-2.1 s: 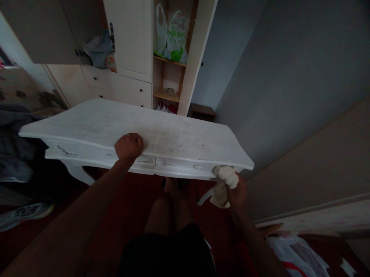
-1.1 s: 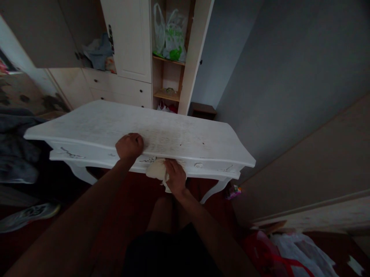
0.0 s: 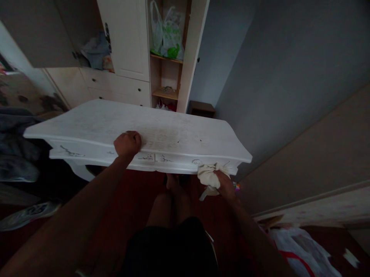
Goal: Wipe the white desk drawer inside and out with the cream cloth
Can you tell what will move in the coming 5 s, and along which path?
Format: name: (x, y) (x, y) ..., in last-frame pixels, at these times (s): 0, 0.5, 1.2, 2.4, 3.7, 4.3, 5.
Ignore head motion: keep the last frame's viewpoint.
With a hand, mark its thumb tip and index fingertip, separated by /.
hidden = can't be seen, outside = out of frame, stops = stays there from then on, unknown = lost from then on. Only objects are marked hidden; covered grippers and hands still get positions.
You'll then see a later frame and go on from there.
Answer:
cream cloth: (210, 176) (207, 159) (204, 134) (210, 136) stops

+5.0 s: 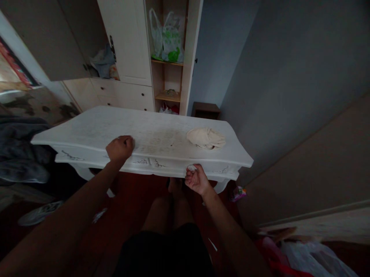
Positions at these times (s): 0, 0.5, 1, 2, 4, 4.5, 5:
cream cloth: (206, 138) (206, 138) (206, 138) (206, 138) (207, 138) (184, 158) (170, 180)
white desk drawer: (193, 167) (194, 171) (194, 184) (191, 202) hidden hidden (197, 204)
left hand: (128, 139)/(130, 138) (128, 139)/(131, 138) (128, 139)/(131, 138) (130, 139)/(130, 138) (219, 146)/(215, 132) (195, 174)/(198, 158) (180, 194)/(171, 172)
right hand: (192, 165)/(189, 169) (194, 176)/(190, 180) (197, 203)/(189, 211) (194, 238)/(183, 252) unknown

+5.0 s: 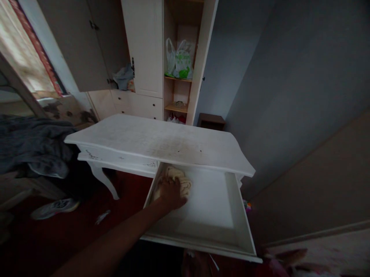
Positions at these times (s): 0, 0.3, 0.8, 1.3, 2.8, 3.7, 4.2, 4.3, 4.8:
cream cloth: (175, 184) (174, 177) (183, 180) (208, 180) (216, 216) (171, 214) (168, 210) (169, 210) (170, 209)
white desk drawer: (199, 210) (201, 210) (200, 210) (194, 211) (185, 208) (193, 209) (199, 212) (200, 212) (203, 213)
left hand: (184, 198)/(176, 177) (183, 182)/(174, 167) (198, 185)/(191, 169) (221, 190)/(221, 177) (223, 239)/(236, 237) (173, 229)/(188, 218) (167, 218)/(179, 208) (167, 213)/(177, 204) (167, 215)/(179, 201)
right hand: (190, 248)/(187, 256) (192, 250)/(190, 253) (193, 251)/(186, 259) (194, 255)/(184, 260) (194, 253)/(184, 258) (197, 254)/(184, 264) (198, 253)/outside (198, 254)/outside (198, 252)/(189, 272)

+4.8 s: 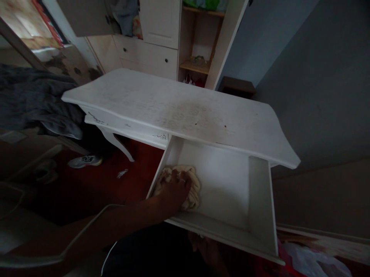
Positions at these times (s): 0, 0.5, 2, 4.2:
cream cloth: (180, 185) (187, 157) (222, 160) (253, 229)
white desk drawer: (216, 195) (218, 195) (202, 188) hidden
left hand: (176, 192)/(190, 179) (191, 168)/(194, 153) (240, 170)/(238, 156) (272, 237)/(291, 237)
right hand: (206, 232)/(195, 243) (207, 230)/(194, 235) (203, 231)/(191, 227) unknown

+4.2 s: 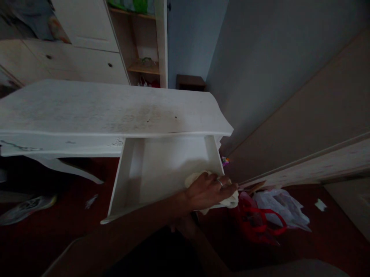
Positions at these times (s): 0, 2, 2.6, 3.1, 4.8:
cream cloth: (212, 192) (185, 168) (168, 151) (190, 148) (148, 153)
white desk drawer: hidden (170, 179) (173, 180) hidden (179, 179)
left hand: (223, 191)/(234, 185) (201, 175)/(204, 159) (185, 147)/(185, 140) (202, 148)/(206, 140) (155, 159)/(164, 148)

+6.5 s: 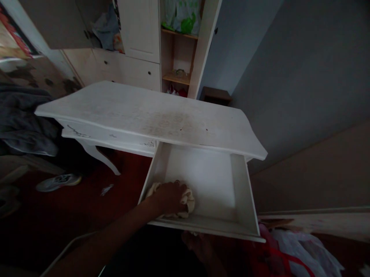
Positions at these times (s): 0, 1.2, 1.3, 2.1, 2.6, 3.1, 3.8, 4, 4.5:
cream cloth: (173, 199) (225, 172) (228, 155) (188, 122) stops
white desk drawer: (200, 191) (194, 191) (194, 191) (195, 191) (196, 189) (195, 186) (197, 178) (200, 170) (200, 156)
left hand: (185, 207)/(184, 192) (229, 177)/(246, 164) (233, 161)/(253, 145) (176, 108)/(174, 103) (152, 117)/(152, 117) stops
right hand: (198, 230)/(189, 233) (190, 225)/(182, 228) unknown

